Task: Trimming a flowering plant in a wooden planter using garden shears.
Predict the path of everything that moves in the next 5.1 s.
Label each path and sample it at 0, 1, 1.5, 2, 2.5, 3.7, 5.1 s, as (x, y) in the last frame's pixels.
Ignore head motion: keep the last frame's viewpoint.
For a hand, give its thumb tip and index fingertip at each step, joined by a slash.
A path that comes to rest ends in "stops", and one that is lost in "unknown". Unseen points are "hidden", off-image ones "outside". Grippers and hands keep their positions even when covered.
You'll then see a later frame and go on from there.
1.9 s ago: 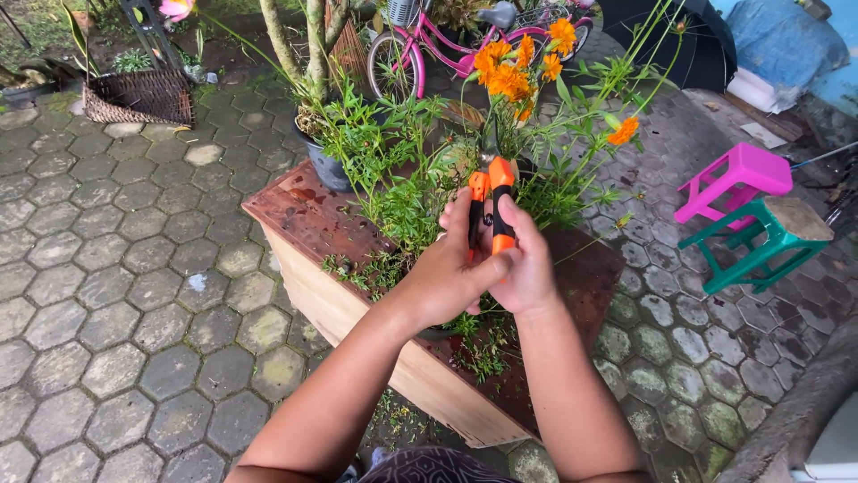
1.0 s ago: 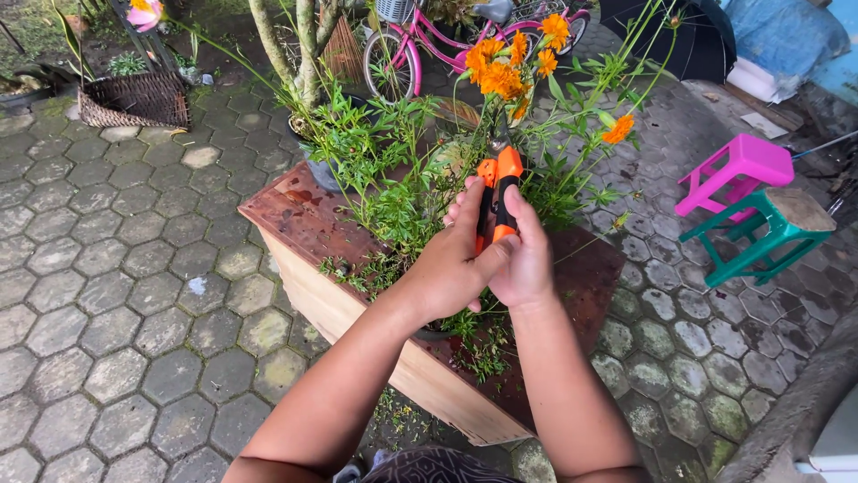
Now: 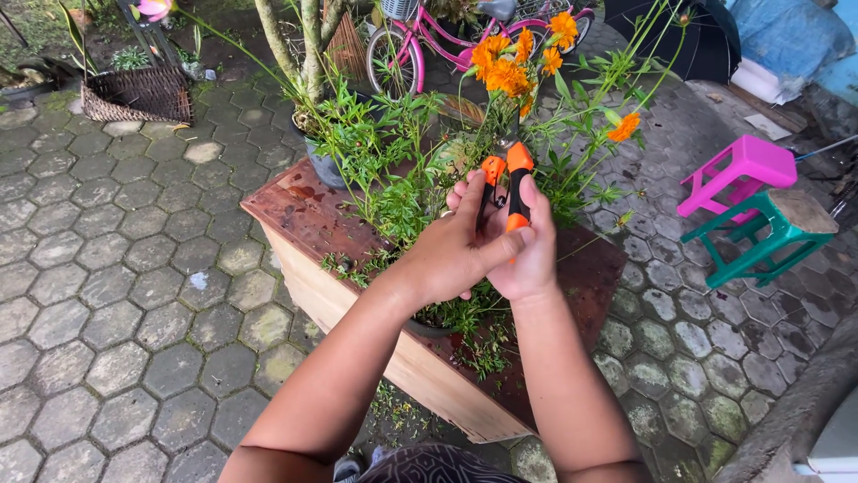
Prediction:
orange and black garden shears: (505, 174) (467, 273) (501, 278) (506, 260) (513, 234) stops
left hand: (529, 237)/(480, 172) (481, 357)/(445, 259) (512, 352)/(486, 270) (532, 327)/(497, 249) (542, 299)/(494, 225) (518, 303)/(484, 236) (530, 297)/(489, 230)
right hand: (529, 176)/(471, 171) (468, 301)/(450, 273) (505, 302)/(474, 284) (502, 282)/(486, 256) (526, 245)/(490, 232) (516, 242)/(486, 234) (533, 229)/(485, 236)

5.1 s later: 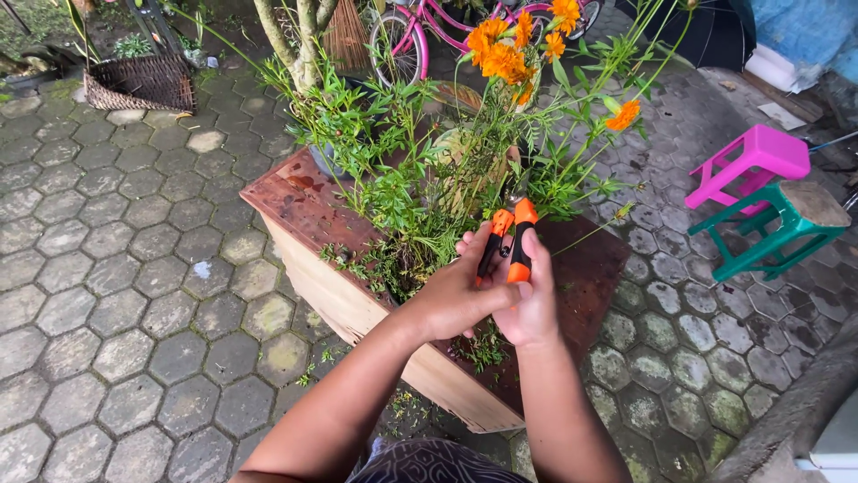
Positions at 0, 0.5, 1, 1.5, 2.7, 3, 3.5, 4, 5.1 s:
orange and black garden shears: (512, 225) (511, 226) (505, 245) (513, 227) (474, 307) (485, 303) (495, 279) (500, 257) (499, 269)
left hand: (527, 297)/(488, 226) (513, 294)/(491, 229) (516, 321)/(478, 243) (524, 297)/(489, 231) (491, 384)/(452, 309) (487, 369)/(468, 303) (494, 344)/(491, 283) (503, 310)/(498, 270) (495, 307)/(490, 284)
right hand: (533, 226)/(483, 233) (523, 232)/(484, 227) (519, 245)/(475, 244) (529, 232)/(480, 229) (476, 330)/(455, 308) (482, 322)/(456, 309) (489, 299)/(481, 301) (488, 267)/(490, 271) (487, 284)/(491, 280)

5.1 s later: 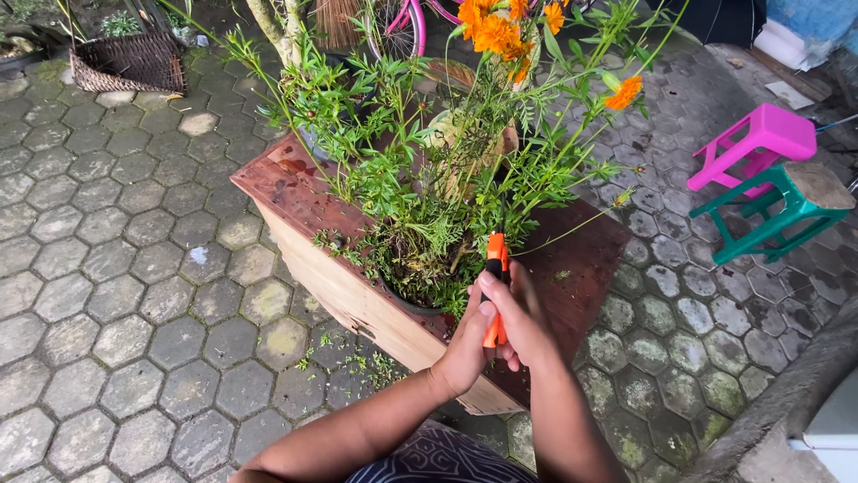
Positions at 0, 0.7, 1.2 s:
left hand: (493, 300)/(488, 276) (500, 284)/(500, 255) (493, 304)/(501, 271)
right hand: (484, 277)/(488, 272) (482, 254)/(477, 269) (491, 277)/(489, 287)

